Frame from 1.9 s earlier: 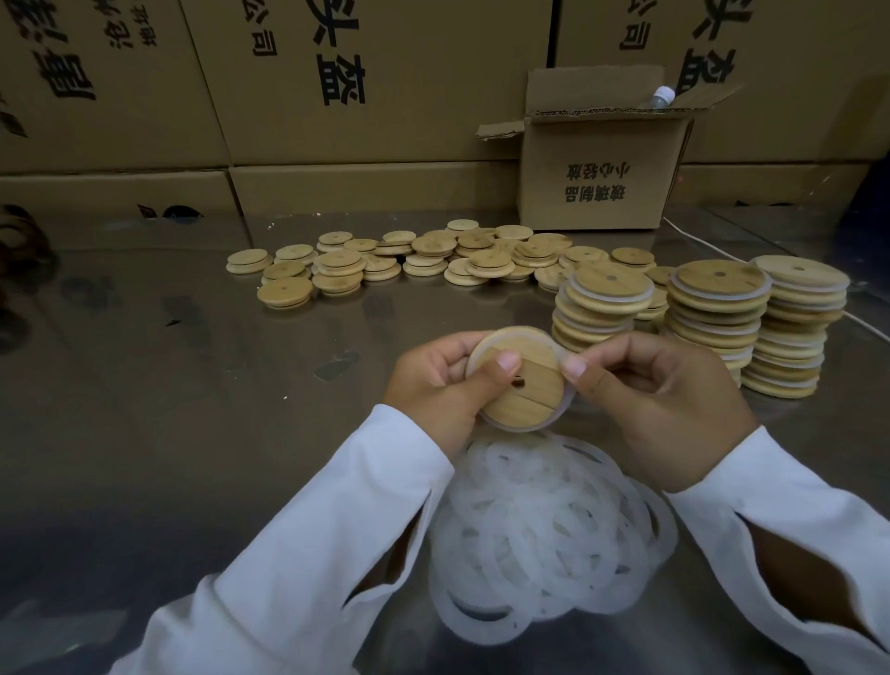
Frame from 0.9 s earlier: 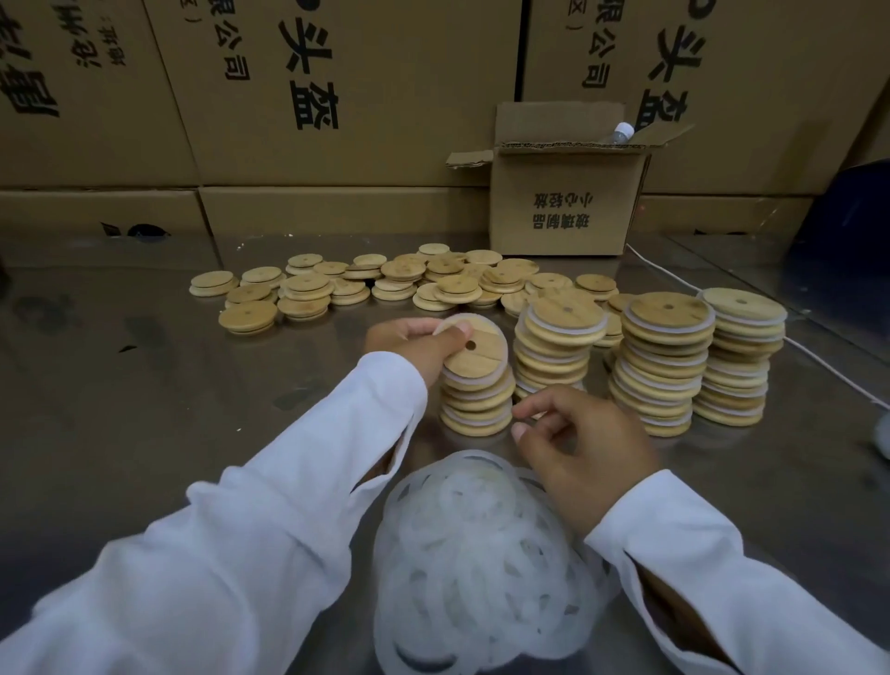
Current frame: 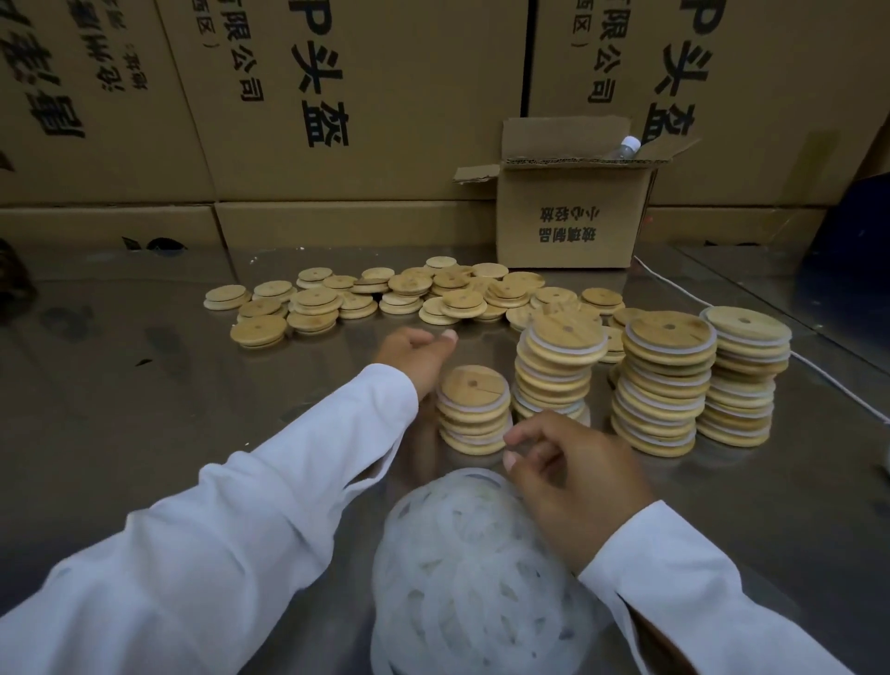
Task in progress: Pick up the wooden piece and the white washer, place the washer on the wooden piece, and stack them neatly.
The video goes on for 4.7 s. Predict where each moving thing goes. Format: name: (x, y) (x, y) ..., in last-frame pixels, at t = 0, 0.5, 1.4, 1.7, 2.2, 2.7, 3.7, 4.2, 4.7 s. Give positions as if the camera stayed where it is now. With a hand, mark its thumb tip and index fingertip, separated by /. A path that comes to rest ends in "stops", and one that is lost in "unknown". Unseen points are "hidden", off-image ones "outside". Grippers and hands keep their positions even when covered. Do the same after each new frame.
round wooden lid: (259, 331) (264, 325) (430, 384) (435, 418) (440, 436) (484, 467) (485, 460) (486, 463) (476, 452)
white ring washer: hidden hidden hidden hidden (479, 458) (503, 450) (506, 438) (513, 438) (498, 430)
left hand: (450, 330)/(440, 338) (287, 339)/(272, 322) (409, 355)/(425, 390) (425, 388)/(438, 404) (441, 403)/(462, 403) (495, 450)/(510, 414) (493, 447)/(515, 407) (495, 444)/(514, 419) (477, 429)/(507, 404)
right hand: (502, 450)/(494, 445) (483, 466)/(494, 460) (494, 470)/(495, 494) (480, 487)/(478, 496) (492, 432)/(488, 429) (511, 404)/(510, 401) (530, 389)/(531, 407) stops

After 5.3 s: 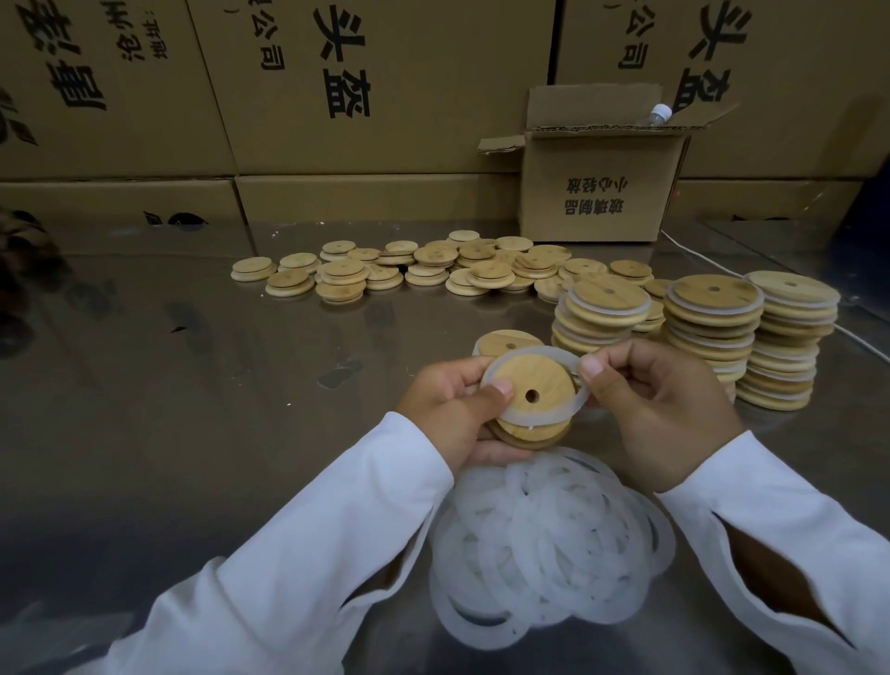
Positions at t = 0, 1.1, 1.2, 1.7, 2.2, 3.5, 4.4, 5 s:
round wooden lid: (533, 398) (533, 398) (535, 394) (531, 384) (518, 373) (508, 376) (521, 371) (524, 373)
white ring washer: (535, 385) (536, 387) (536, 385) (534, 377) (518, 369) (512, 377) (523, 374) (526, 376)
left hand: (512, 380)/(540, 372) (512, 379)/(535, 358) (510, 377)/(539, 360) (506, 366)/(532, 352) (536, 396)/(524, 347) (523, 365)/(509, 353) (518, 365)/(509, 350) (527, 372)/(513, 354)
right hand: (575, 357)/(570, 374) (575, 359)/(570, 376) (574, 361)/(566, 374) (571, 357)/(566, 370) (563, 355)/(566, 363) (552, 373)/(557, 372) (565, 356)/(563, 371) (559, 361)/(567, 369)

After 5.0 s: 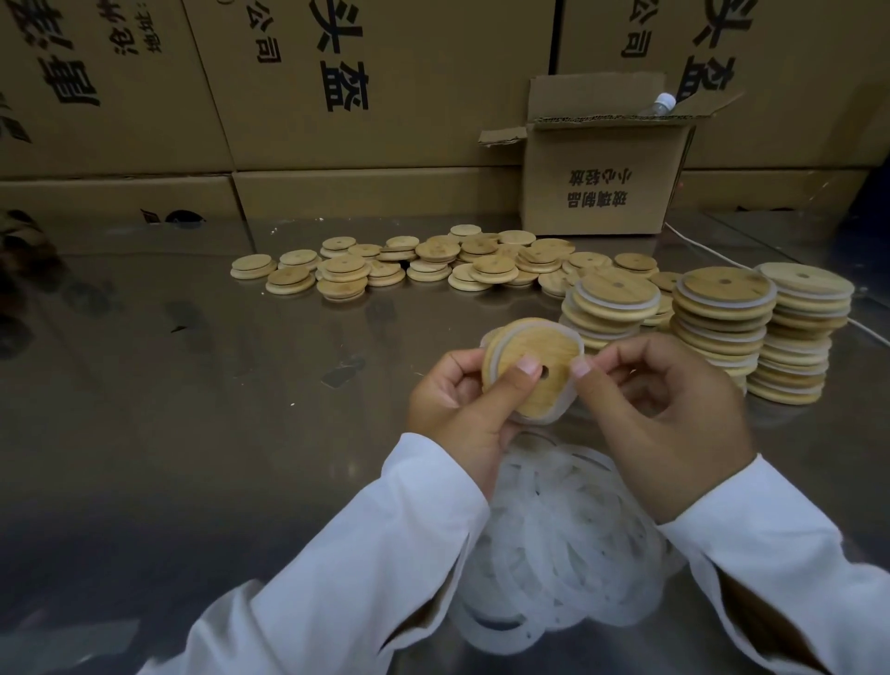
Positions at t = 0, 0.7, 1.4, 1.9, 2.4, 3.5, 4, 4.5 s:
round wooden lid: (534, 370) (527, 374) (535, 375) (524, 376) (521, 372) stops
white ring washer: (537, 373) (529, 374) (538, 377) (526, 377) (523, 372) stops
left hand: (538, 369)/(522, 351) (517, 362)/(514, 340) (537, 370)/(525, 342) (510, 365)/(519, 345) (505, 361)/(513, 344) (521, 356)/(514, 341) (500, 357)/(515, 354) (510, 357)/(510, 348)
right hand: (571, 358)/(579, 366) (571, 365)/(568, 383) (566, 376)/(576, 393) (565, 383)/(571, 400) (560, 381)/(561, 393) (563, 377)/(560, 395) (585, 391)/(557, 386) (556, 388)/(556, 411)

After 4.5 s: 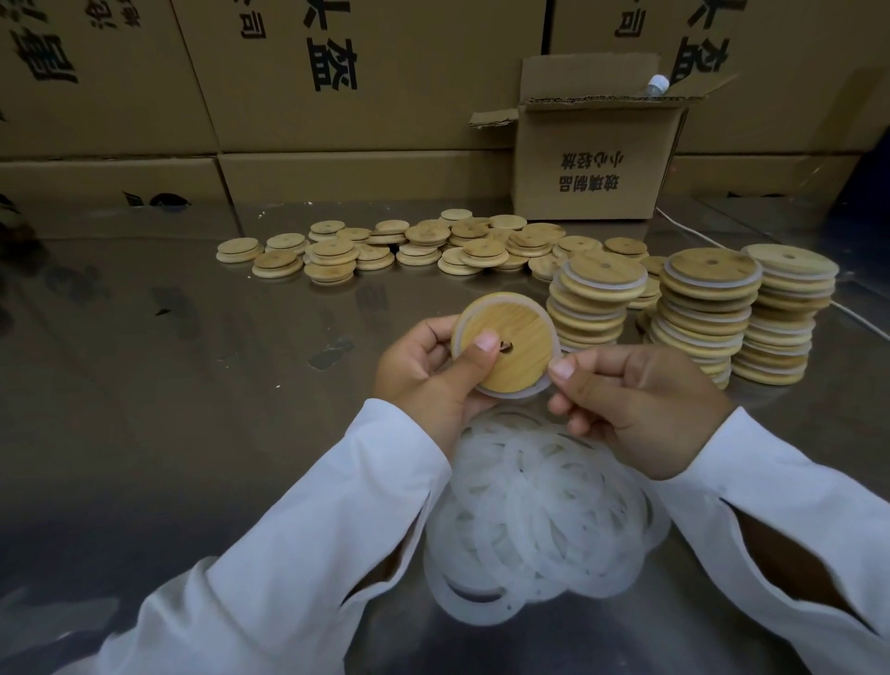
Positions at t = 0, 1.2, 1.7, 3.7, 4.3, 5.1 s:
round wooden lid: (505, 345) (501, 359) (507, 357) (505, 305) stops
white ring washer: (506, 347) (501, 359) (508, 357) (505, 309) stops
round wooden lid: (332, 249) (332, 249) (332, 249) (339, 252) (434, 199) (509, 373)
left hand: (495, 336)/(495, 327) (489, 345)/(488, 337) (495, 345)/(496, 337) (348, 251)/(326, 256) (453, 220)/(417, 154) (495, 343)/(510, 354)
right hand: (541, 366)/(540, 390) (529, 375)/(530, 394) (544, 357)/(541, 374) (531, 412)/(544, 407) (548, 367)/(556, 377) (541, 342)/(541, 380)

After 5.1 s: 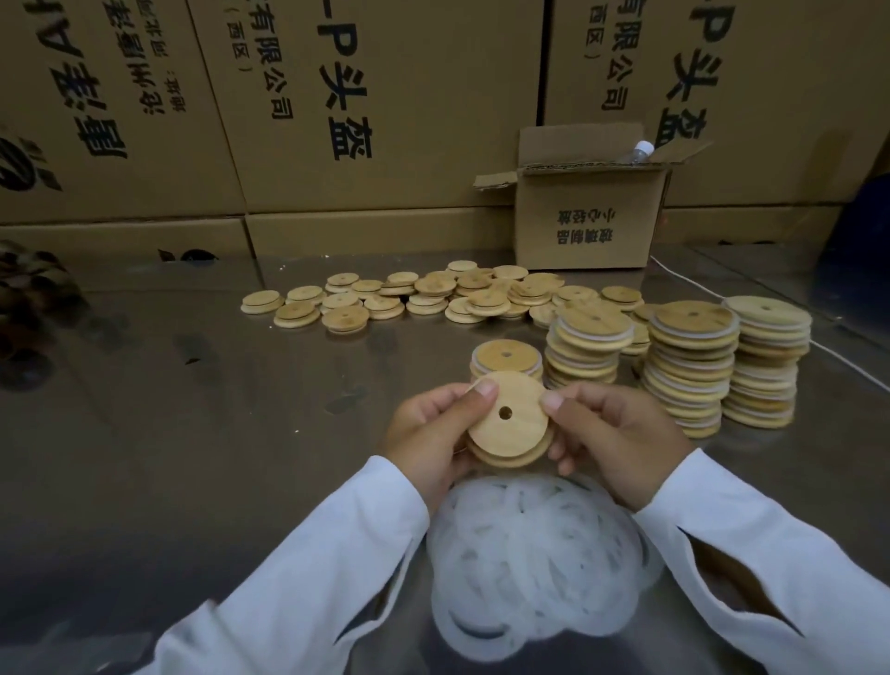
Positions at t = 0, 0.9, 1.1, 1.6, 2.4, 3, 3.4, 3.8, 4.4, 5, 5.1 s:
round wooden lid: (508, 419) (484, 415) (505, 425) (524, 436) (516, 431) (497, 417) (507, 411) (500, 402) (513, 426) (498, 417) (497, 417)
white ring washer: hidden (532, 465) (516, 436) (526, 427) (521, 416) (506, 407) (514, 402) (508, 390) (517, 410) stops
left hand: (494, 392)/(509, 401) (473, 385)/(496, 393) (490, 396)/(512, 403) (512, 410)/(535, 395) (496, 401)/(524, 396) (472, 385)/(501, 379) (484, 385)/(509, 375) (490, 371)/(504, 362) (505, 400)/(526, 388) (491, 391)/(507, 374) (489, 390)/(505, 373)
right hand: (536, 391)/(537, 425) (539, 446)/(552, 438) (541, 409)/(534, 411) (543, 389)/(550, 398) (548, 383)/(546, 395) (538, 390)/(538, 402) (545, 381)/(543, 393) (551, 371)/(555, 388) (550, 382)/(550, 394) stops

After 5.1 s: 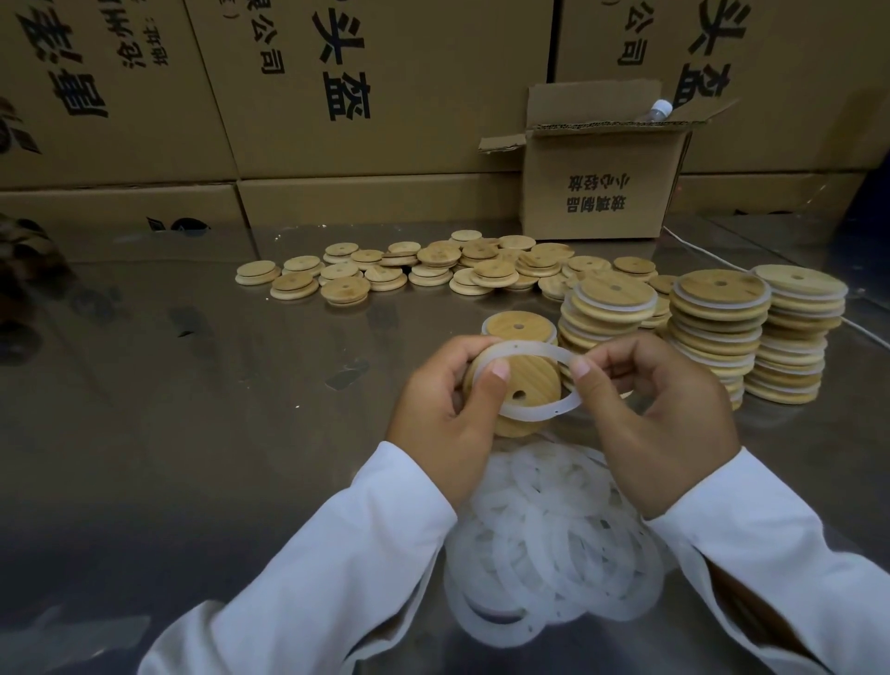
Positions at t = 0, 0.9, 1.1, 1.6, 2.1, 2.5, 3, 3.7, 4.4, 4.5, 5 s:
round wooden lid: (516, 392) (536, 377) (534, 362) (532, 401) (523, 401) (528, 394) (525, 394) (512, 392) (517, 396) (513, 402) (507, 391)
white ring washer: (528, 381) (535, 373) (535, 358) (533, 401) (526, 403) (529, 395) (529, 394) (515, 393) (521, 397) (517, 402) (512, 393)
left hand: (505, 363)/(522, 345) (531, 373)/(513, 345) (516, 369)/(510, 338) (561, 408)/(540, 378) (518, 376)/(530, 380) (525, 384)/(525, 380) (534, 391)/(531, 369) (509, 367)/(523, 366) (522, 383)/(525, 375) (517, 384)/(525, 381) (500, 367)/(516, 364)
right hand: (568, 360)/(572, 372) (570, 351)/(577, 348) (564, 360)/(577, 361) (568, 365)/(565, 375) (558, 370)/(563, 382) (562, 360)/(564, 366) (562, 367)/(560, 369) (554, 371)/(552, 380) (558, 377)/(561, 392) (551, 382)/(552, 394) (552, 373)/(551, 390)

